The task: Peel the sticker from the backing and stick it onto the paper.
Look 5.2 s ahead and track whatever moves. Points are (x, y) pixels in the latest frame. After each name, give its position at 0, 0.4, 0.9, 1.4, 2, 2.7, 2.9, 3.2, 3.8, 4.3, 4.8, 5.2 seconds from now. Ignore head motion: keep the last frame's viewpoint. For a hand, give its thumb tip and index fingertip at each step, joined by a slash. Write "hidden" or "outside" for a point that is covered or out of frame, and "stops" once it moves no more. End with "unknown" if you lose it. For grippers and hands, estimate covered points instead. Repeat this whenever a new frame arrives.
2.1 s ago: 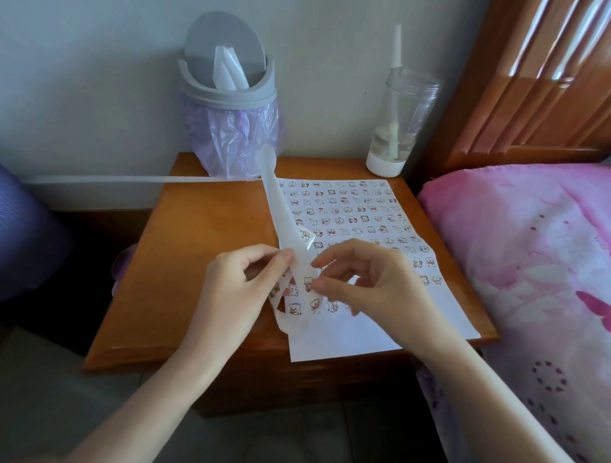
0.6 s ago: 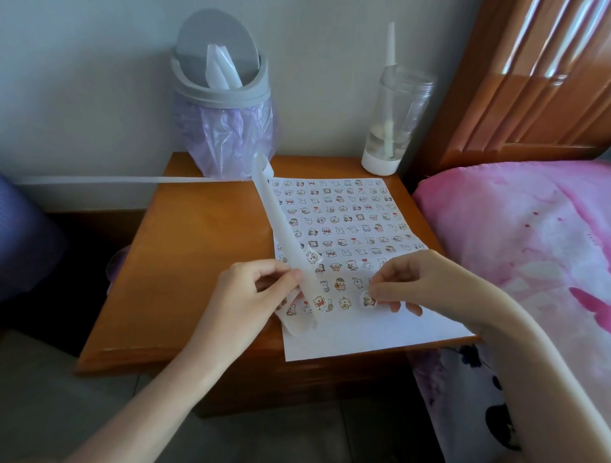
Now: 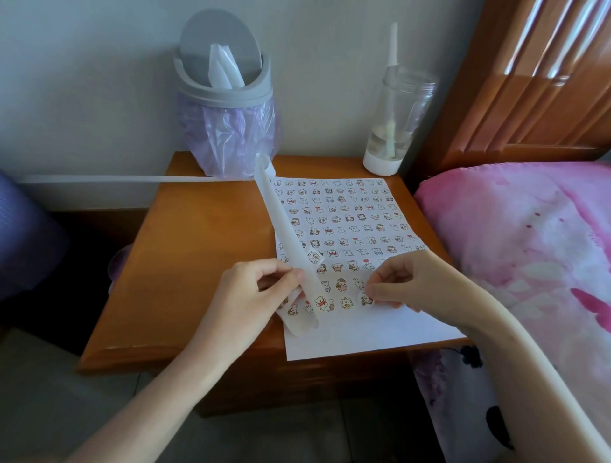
small cartoon sticker: (321, 303) (321, 302) (320, 304) (319, 305) (314, 284) (317, 279) (318, 279) (390, 280) (382, 299) stops
left hand: (303, 270)/(312, 279) (301, 271)/(312, 280) (302, 272)/(311, 281) (302, 272)/(312, 282) (293, 252)/(303, 261) (309, 269)/(316, 270) (307, 268)/(316, 271) (304, 268)/(314, 270) (304, 272)/(314, 277) stops
right hand: (360, 288)/(362, 292) (360, 290)/(364, 294) (354, 298)/(364, 283) (351, 291)/(368, 280) (317, 277)/(316, 266) (319, 272)/(316, 271) (318, 271)/(318, 273) (387, 272)/(387, 277) (378, 291)/(376, 293) (375, 291)/(379, 293) (367, 299)/(383, 280) (375, 287)/(382, 285)

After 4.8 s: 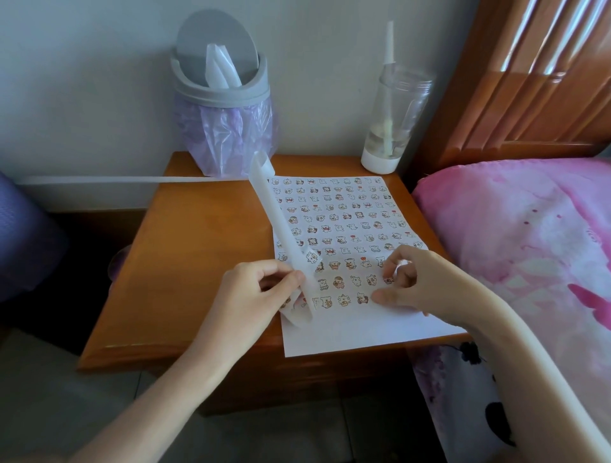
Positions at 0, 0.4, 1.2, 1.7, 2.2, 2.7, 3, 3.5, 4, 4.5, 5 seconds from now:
small cartoon sticker: hidden hidden (314, 278) (317, 280) (384, 265) (397, 290) (396, 294) (395, 294) (395, 294) (392, 294) hidden
left hand: (301, 272)/(312, 279) (301, 271)/(311, 278) (312, 259)/(320, 270) (310, 259)/(321, 266) (310, 270)/(320, 272) (310, 271)/(320, 277) (311, 272)/(319, 279) (311, 274)/(319, 278) (311, 275)/(318, 276) (312, 276)/(319, 279) (307, 255)/(324, 271)
right hand: (365, 297)/(381, 278) (373, 285)/(380, 282) (314, 272)/(311, 263) (315, 270)/(317, 272) (380, 259)/(379, 261) (396, 286)/(393, 286) (392, 288)/(393, 287) (391, 287)/(393, 288) (387, 288)/(393, 288) (383, 288)/(398, 275) (326, 280)/(326, 267)

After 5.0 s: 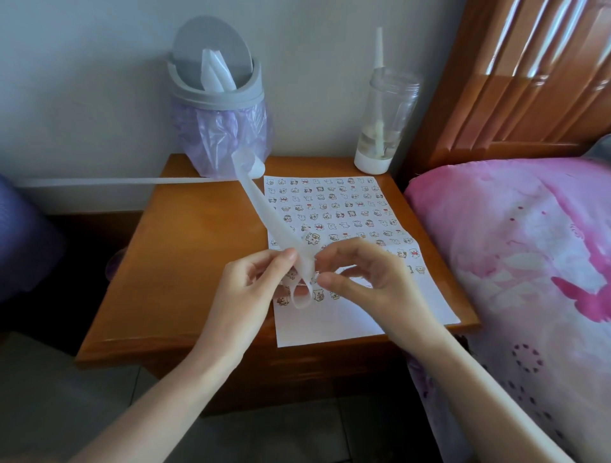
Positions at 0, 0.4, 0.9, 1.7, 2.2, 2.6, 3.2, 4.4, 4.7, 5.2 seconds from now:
translucent sticker backing strip: (284, 236) (290, 237) (309, 247) (294, 239) (294, 239) (298, 245) (299, 246) (295, 244) (293, 241) (298, 240)
small cartoon sticker: hidden hidden hidden (321, 275) (319, 282) (391, 258) (403, 287) (401, 287) hidden hidden
left hand: (298, 250)/(316, 265) (304, 253)/(323, 264) (310, 258)/(318, 259) (312, 266)/(321, 266) (310, 265)/(319, 270) (312, 269)/(319, 273) (312, 271)/(318, 272) (312, 272)/(319, 273) (306, 264)/(315, 267) (314, 260)/(324, 269)
right hand: (317, 274)/(317, 261) (317, 280)/(321, 267) (323, 273)/(328, 262) (321, 270)/(320, 261) (320, 277)/(319, 274) (396, 252)/(393, 257) (399, 277)/(402, 281) (398, 278)/(408, 275) (354, 271)/(351, 266) (331, 282)/(327, 273)

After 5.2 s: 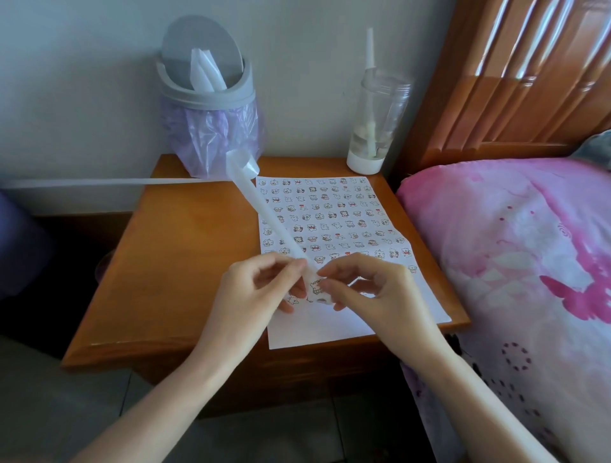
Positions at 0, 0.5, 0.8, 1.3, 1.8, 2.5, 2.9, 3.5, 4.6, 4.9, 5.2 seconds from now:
translucent sticker backing strip: (288, 241) (293, 241) (294, 241) (294, 241) (296, 244) (299, 247) (298, 246) (298, 247) (293, 242) (297, 241) (301, 241)
small cartoon sticker: (316, 287) (317, 286) (318, 285) (318, 286) (361, 273) (412, 281) (412, 285) (410, 285) hidden hidden hidden
small cartoon sticker: hidden (320, 302) (322, 302) (322, 303) (327, 302) (327, 303) (327, 303) (327, 304) (325, 294) (326, 285) (327, 282)
left hand: (305, 261)/(315, 269) (307, 263)/(317, 268) (306, 258)/(321, 275) (310, 265)/(325, 275) (306, 264)/(320, 274) (308, 269)/(321, 275) (309, 269)/(322, 273) (309, 271)/(322, 275) (303, 260)/(317, 271) (303, 250)/(320, 271) (315, 263)/(326, 275)
right hand: (322, 283)/(318, 274) (323, 284)/(320, 280) (324, 284)/(317, 275) (322, 282)/(318, 277) (367, 270)/(366, 269) (411, 272)/(413, 278) (409, 276)/(411, 279) (406, 278)/(409, 280) (353, 268)/(348, 263) (332, 283)/(326, 276) (332, 280)/(327, 269)

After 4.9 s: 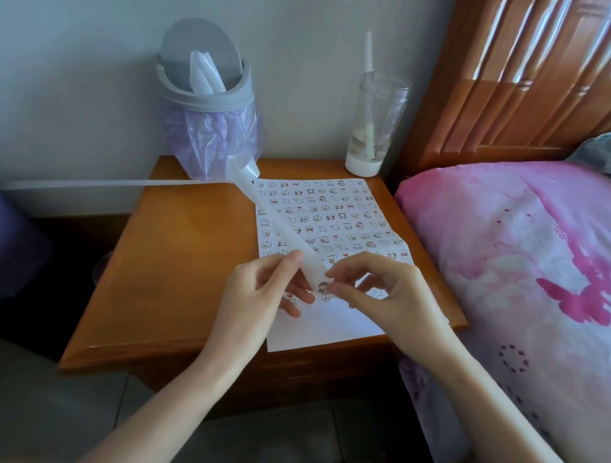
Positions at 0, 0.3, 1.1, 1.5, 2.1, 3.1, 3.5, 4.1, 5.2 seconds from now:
translucent sticker backing strip: (296, 243) (300, 244) (298, 244) (300, 246) (275, 236) (272, 238) (273, 236) (273, 235) (279, 235)
small cartoon sticker: (325, 287) (325, 284) (381, 267) (425, 281) (284, 327) (275, 327) stops
left hand: (301, 253)/(319, 273) (313, 265)/(325, 278) (304, 262)/(313, 276) (305, 266)/(315, 280) (275, 246)/(291, 259) (276, 250)/(288, 267) (277, 250)/(289, 267) (275, 247)/(288, 262) (293, 252)/(304, 261)
right hand: (330, 285)/(325, 278) (331, 282)/(325, 272) (383, 264)/(382, 263) (424, 271)/(424, 278) (286, 314)/(288, 320) (274, 314)/(276, 318) (267, 317)/(285, 298) (299, 284)/(310, 284) (303, 271)/(299, 261)

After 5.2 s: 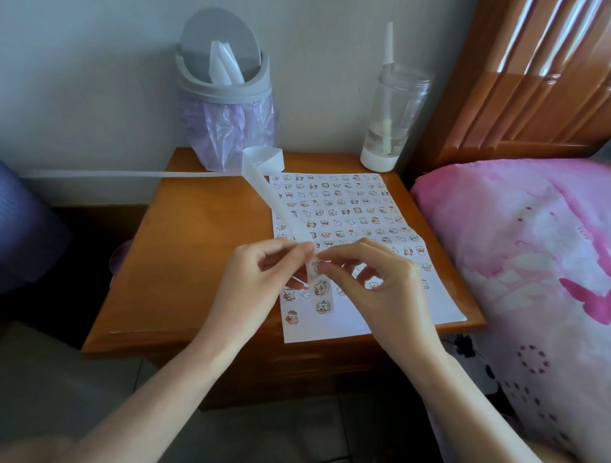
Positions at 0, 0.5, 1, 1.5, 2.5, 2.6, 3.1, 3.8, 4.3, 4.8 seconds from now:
translucent sticker backing strip: (298, 227) (294, 230) (275, 229) (272, 227) (273, 227) (273, 227) (285, 227) (303, 229) (306, 235) (301, 233)
small cartoon sticker: (319, 267) (317, 267) (318, 307) (311, 315) stops
small cartoon sticker: (321, 287) (318, 284) (298, 275) (296, 272) (297, 273) (298, 273) (310, 277) (318, 270) (319, 277) (324, 272)
left hand: (311, 245)/(322, 255) (306, 246)/(314, 253) (281, 239)/(292, 251) (279, 236)/(288, 250) (280, 238)/(290, 249) (280, 238)/(291, 248) (293, 233)/(304, 252) (310, 240)/(321, 263) (311, 253)/(325, 268) (301, 251)/(311, 268)
right hand: (321, 264)/(317, 254) (318, 264)/(320, 265) (316, 296)/(317, 298) (310, 303)/(311, 304) (308, 302)/(321, 288) (312, 303)/(321, 290) (316, 274)/(310, 265) (325, 268)/(316, 257) (319, 271)/(324, 269) (327, 271)/(332, 271)

